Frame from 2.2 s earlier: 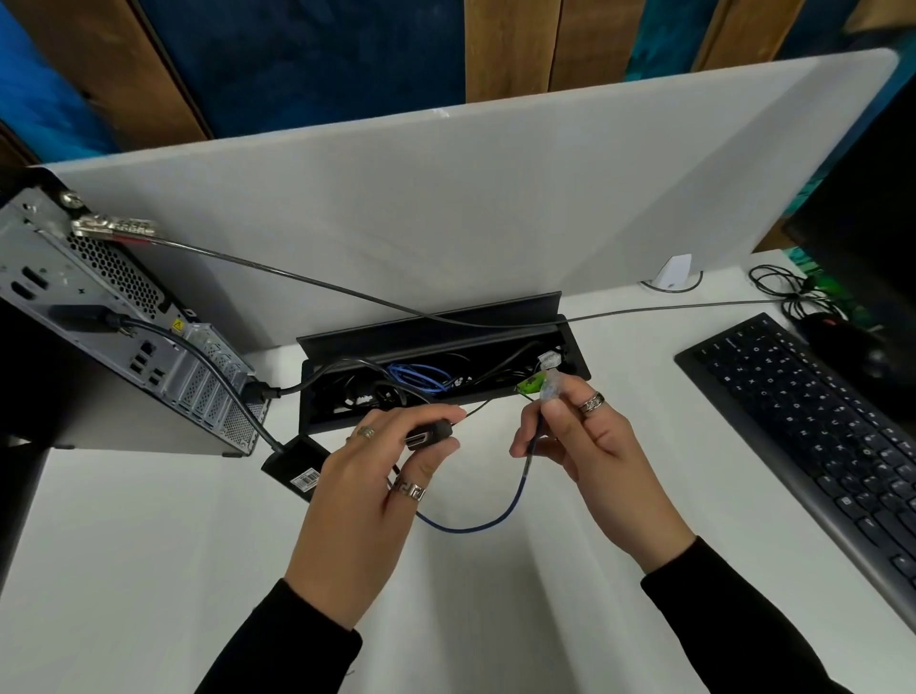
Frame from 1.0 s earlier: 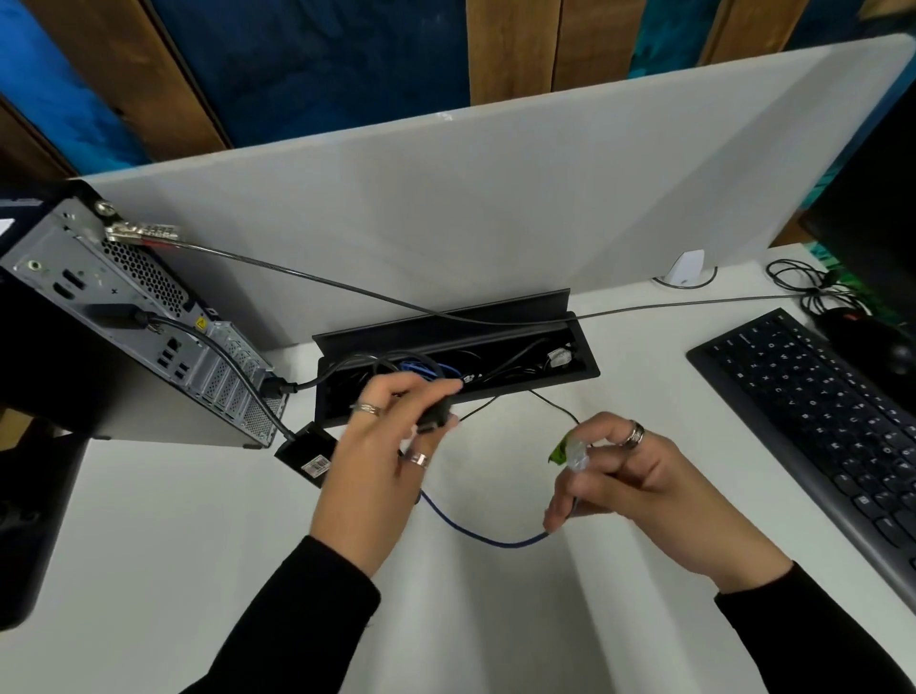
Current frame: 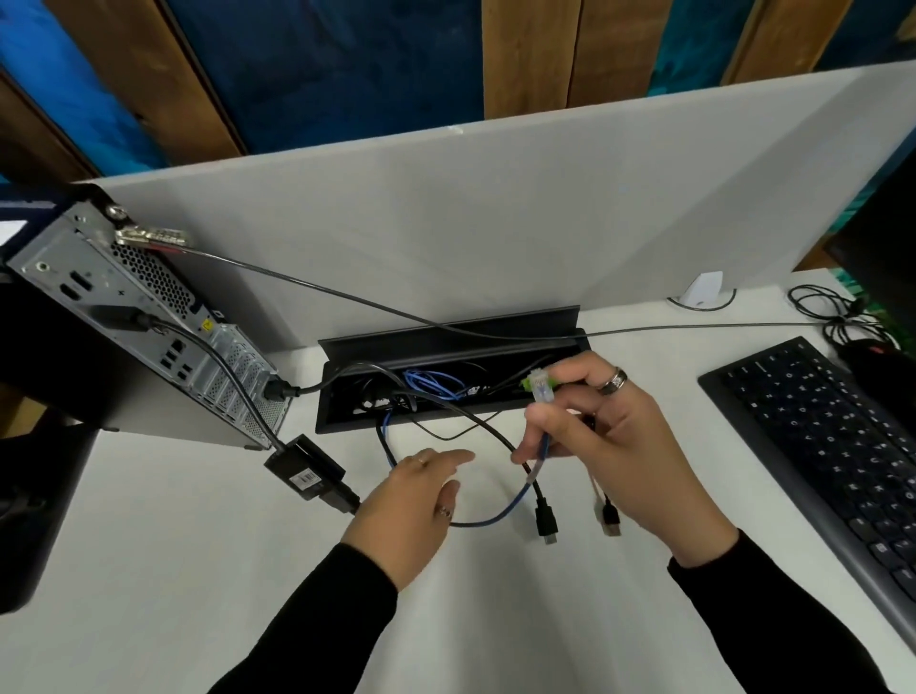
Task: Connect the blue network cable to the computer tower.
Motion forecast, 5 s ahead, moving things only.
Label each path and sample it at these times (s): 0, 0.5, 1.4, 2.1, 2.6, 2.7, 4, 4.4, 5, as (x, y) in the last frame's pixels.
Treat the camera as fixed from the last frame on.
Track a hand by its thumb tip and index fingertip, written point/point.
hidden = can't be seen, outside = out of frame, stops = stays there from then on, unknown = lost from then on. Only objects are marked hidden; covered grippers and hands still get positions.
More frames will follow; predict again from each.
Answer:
blue network cable: (498, 517) (420, 484) (396, 454) (356, 438) (329, 426) (320, 415) (328, 436) (346, 448) (342, 453)
black video adapter with cable: (305, 468) (269, 496) stops
left hand: (455, 466)/(476, 429) (374, 591)/(387, 545) (113, 245)/(153, 229) (86, 193)/(113, 176) (83, 184)/(120, 176) (81, 180)/(119, 173) (84, 184)/(120, 176) (91, 186)/(125, 176) (99, 191)/(133, 185)
right hand: (530, 405)/(545, 396) (407, 328)/(403, 316) (330, 317)/(332, 322) (276, 322)/(269, 336) (253, 333)/(244, 345) (256, 331)/(239, 340) (189, 341)/(206, 353) (199, 343)/(195, 345) (203, 373)/(197, 356)

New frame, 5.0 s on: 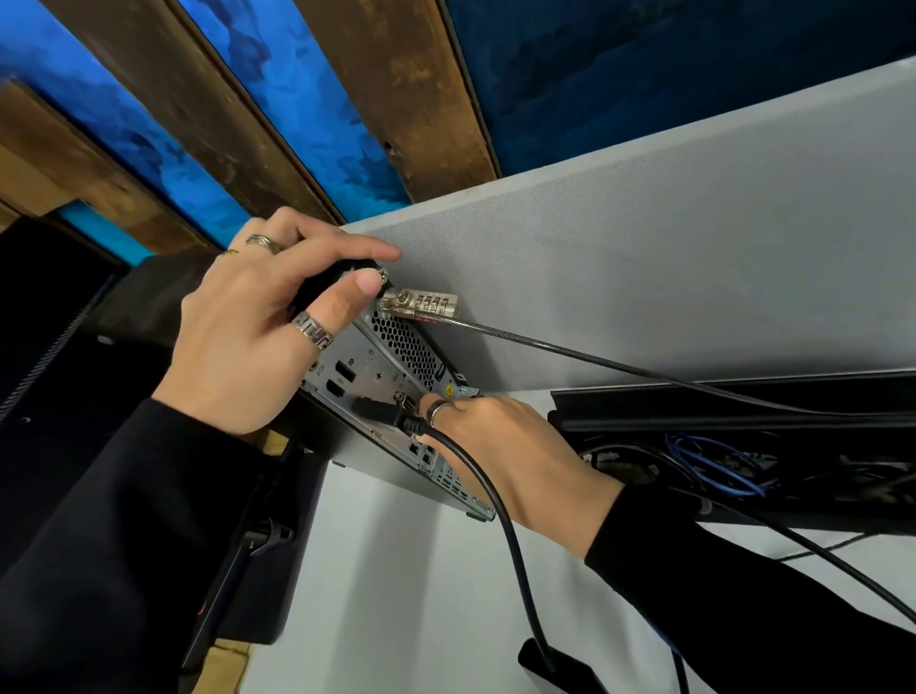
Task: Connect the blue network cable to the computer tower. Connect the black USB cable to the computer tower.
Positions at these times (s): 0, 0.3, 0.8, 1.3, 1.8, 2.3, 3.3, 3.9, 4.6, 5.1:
blue network cable: (661, 634) (665, 637) (670, 642) (632, 647) (577, 654) stops
thick black HDMI cable: (809, 547) (809, 547) (809, 547) (809, 547) (823, 545) (838, 544) (851, 629) (745, 557) (659, 514) (613, 385)
left hand: (374, 264)/(401, 244) (370, 261)/(398, 243) (370, 261)/(397, 242) (364, 265)/(390, 245) (310, 245)/(351, 216) (306, 442)/(329, 359) outside outside outside/(826, 679) (279, 313)/(296, 299)
right hand: (447, 456)/(445, 439) (446, 423)/(429, 419) (458, 435)/(444, 437) (441, 422)/(415, 412) (592, 433)/(581, 449) outside/(902, 662) outside outside outside (571, 416)/(575, 439)

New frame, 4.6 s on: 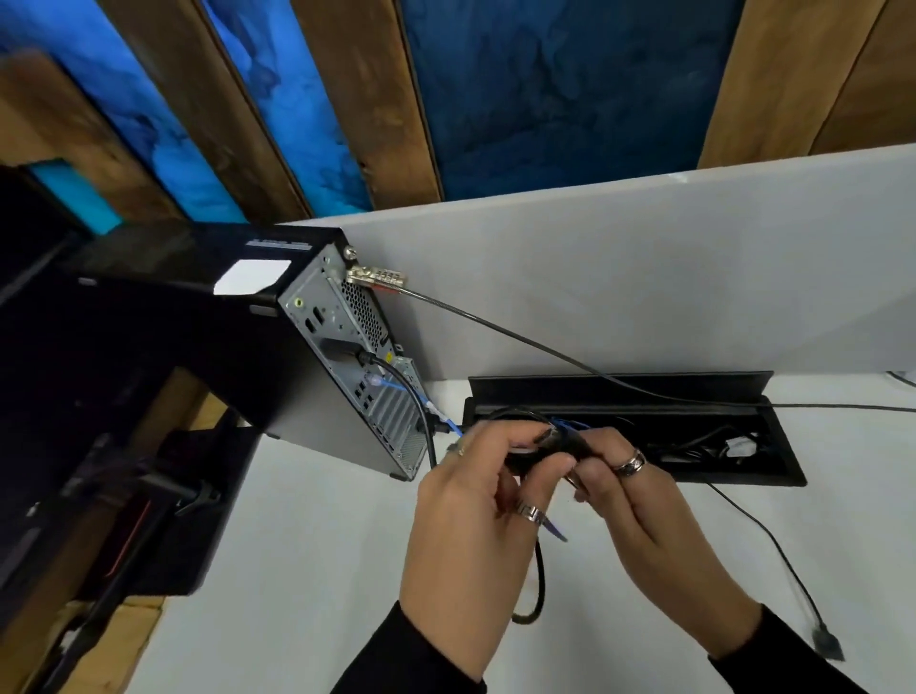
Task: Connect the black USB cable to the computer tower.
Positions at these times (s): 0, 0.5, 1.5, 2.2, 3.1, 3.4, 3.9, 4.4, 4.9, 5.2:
thick black HDMI cable: (518, 415) (501, 341) (366, 333) (365, 337) (358, 332) (355, 327) (438, 362) stops
thin black USB cable: (773, 539) (773, 539) (773, 539) (773, 539) (773, 539) (773, 539) (773, 539) (773, 539) (732, 521) (722, 534)
left hand: (586, 463)/(569, 443) (287, 250)/(295, 246) (282, 217)/(318, 212) (288, 219)/(319, 211) (289, 217)/(317, 211) (284, 214)/(316, 208) (316, 290)/(317, 251) (588, 504)/(598, 465) (710, 623)/(737, 602) outside/(773, 643)
right hand: (580, 464)/(544, 464) (467, 337)/(468, 353) (340, 329)/(352, 329) (334, 332)/(352, 331) (325, 324)/(356, 340) (330, 331)/(357, 335) (427, 321)/(419, 316) (763, 522)/(773, 517) (768, 600)/(792, 578) (742, 611)/(747, 580)

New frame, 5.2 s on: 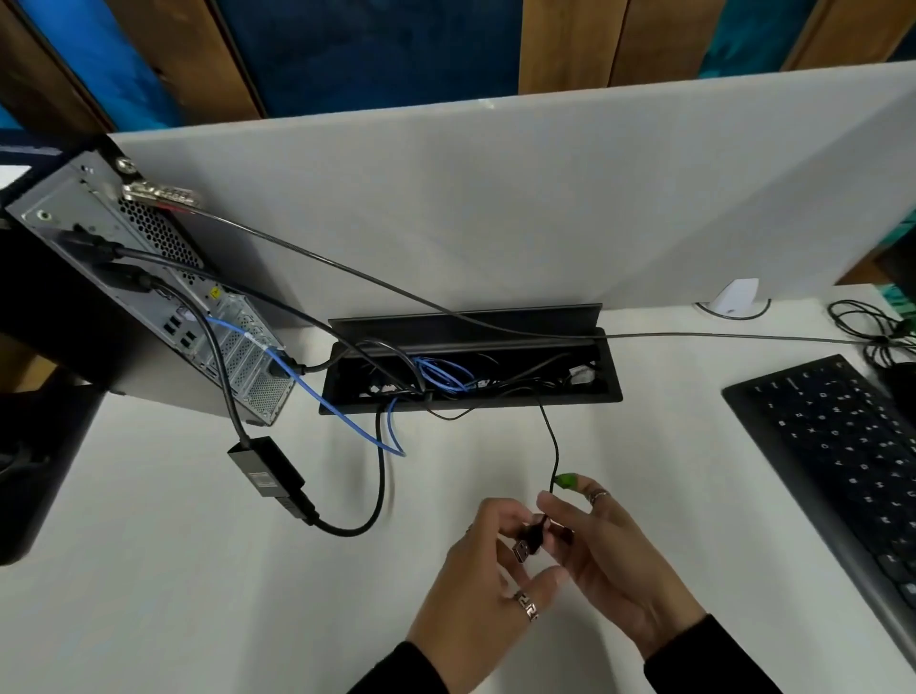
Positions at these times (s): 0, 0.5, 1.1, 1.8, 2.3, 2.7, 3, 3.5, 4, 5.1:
thin black USB cable: (555, 451) (486, 418) (434, 435) (418, 454) (419, 466) (447, 474) (445, 479) (326, 394) (241, 303) (182, 337)
left hand: (567, 570)/(542, 522) (503, 515)/(496, 502) (501, 447)/(471, 428) (487, 450)/(467, 447) (490, 457)/(468, 458) (501, 468)/(470, 470) (497, 469)/(470, 472) (383, 411)/(384, 389) (82, 205)/(101, 201) (59, 138)/(97, 116)
right hand: (533, 503)/(545, 479) (494, 473)/(526, 438) (484, 485)/(451, 479) (471, 484)/(443, 496) (472, 497)/(447, 506) (477, 500)/(445, 513) (480, 500)/(448, 519) (418, 421)/(388, 415) (274, 307)/(293, 323) (222, 347)/(241, 358)

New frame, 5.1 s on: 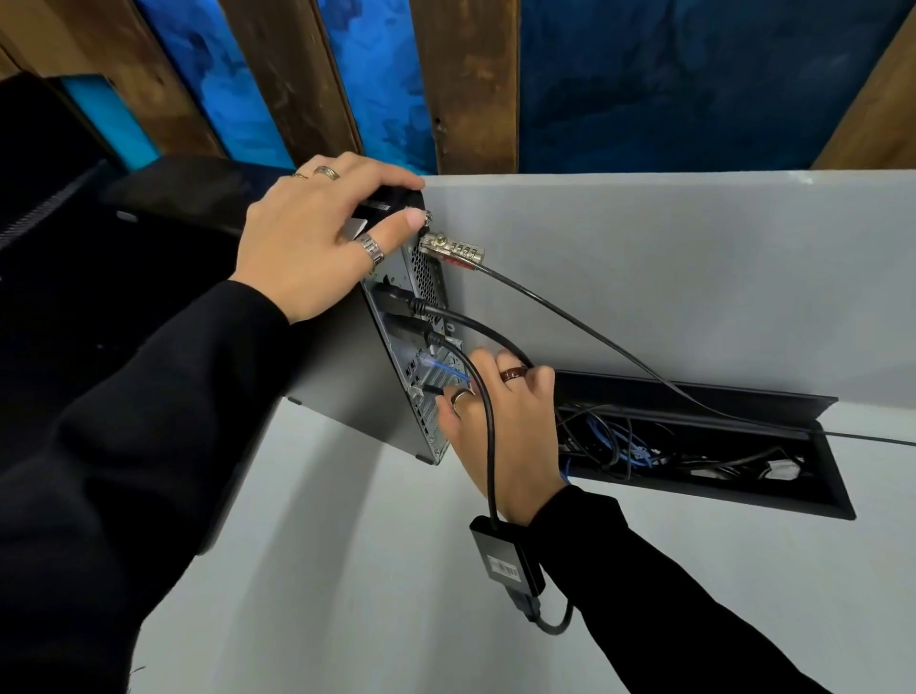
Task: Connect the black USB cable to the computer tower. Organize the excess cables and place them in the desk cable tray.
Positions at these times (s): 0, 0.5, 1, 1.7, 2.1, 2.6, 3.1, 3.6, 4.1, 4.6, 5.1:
blue network cable: (452, 371) (452, 371) (452, 371) (452, 371) (452, 371) (554, 437) (542, 417) (576, 415) (576, 415) (564, 416) (546, 411)
thick black HDMI cable: (484, 329) (484, 329) (484, 329) (484, 329) (484, 329) (484, 329) (484, 329) (484, 329) (469, 341) (469, 343) (462, 348)
thin black USB cable: (441, 391) (433, 389) (429, 388) (456, 400) stops
black video adapter with cable: (505, 555) (505, 555) (505, 555) (505, 555) (505, 555) (551, 500) (558, 433) (554, 380) (545, 416) (532, 435) (508, 443)
left hand: (419, 202)/(425, 174) (421, 203)/(420, 174) (421, 202)/(422, 176) (387, 503)/(390, 474) (583, 633)/(589, 580) (580, 541)/(602, 565) (553, 471)/(572, 453) (538, 423)/(555, 416) (524, 435)/(540, 415) (541, 446)/(555, 446) (517, 442)/(530, 441)
right hand: (453, 397)/(472, 412) (448, 398)/(465, 404) (441, 399)/(461, 414) (657, 478)/(661, 428) (569, 544)/(625, 447) (602, 458)/(612, 414) (600, 444)/(597, 425) (571, 476)/(575, 451) (560, 445)/(580, 417) (594, 450)/(590, 439) (584, 441)/(588, 431)

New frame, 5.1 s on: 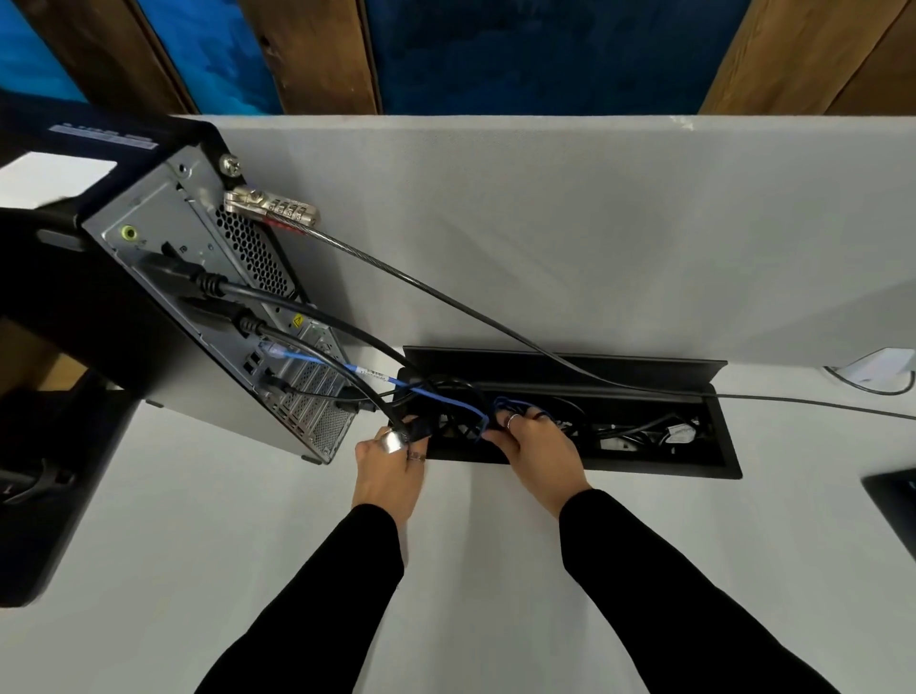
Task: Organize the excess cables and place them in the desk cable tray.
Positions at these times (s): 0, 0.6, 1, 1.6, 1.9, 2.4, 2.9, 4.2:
blue network cable: (437, 398) (416, 419) stops
thick black HDMI cable: (351, 331) (363, 334) (362, 333) (359, 338) (358, 344) (356, 348) (342, 347) (326, 344)
black video adapter with cable: (404, 435) (389, 433) (397, 437) (385, 441) (381, 441) (391, 441) (390, 445) (390, 433)
left hand: (417, 431)/(432, 429) (429, 438)/(418, 427) (453, 422)/(440, 419) (412, 439)/(413, 432) (404, 443)/(414, 425) (441, 417)/(440, 416) (422, 428)/(425, 427) (421, 426)/(421, 427)
right hand: (486, 424)/(492, 413) (481, 419)/(487, 382) (470, 422)/(469, 383) (464, 424)/(467, 386) (452, 420)/(466, 386) (468, 422)/(472, 391) (489, 435)/(488, 416) (538, 434)/(531, 420)

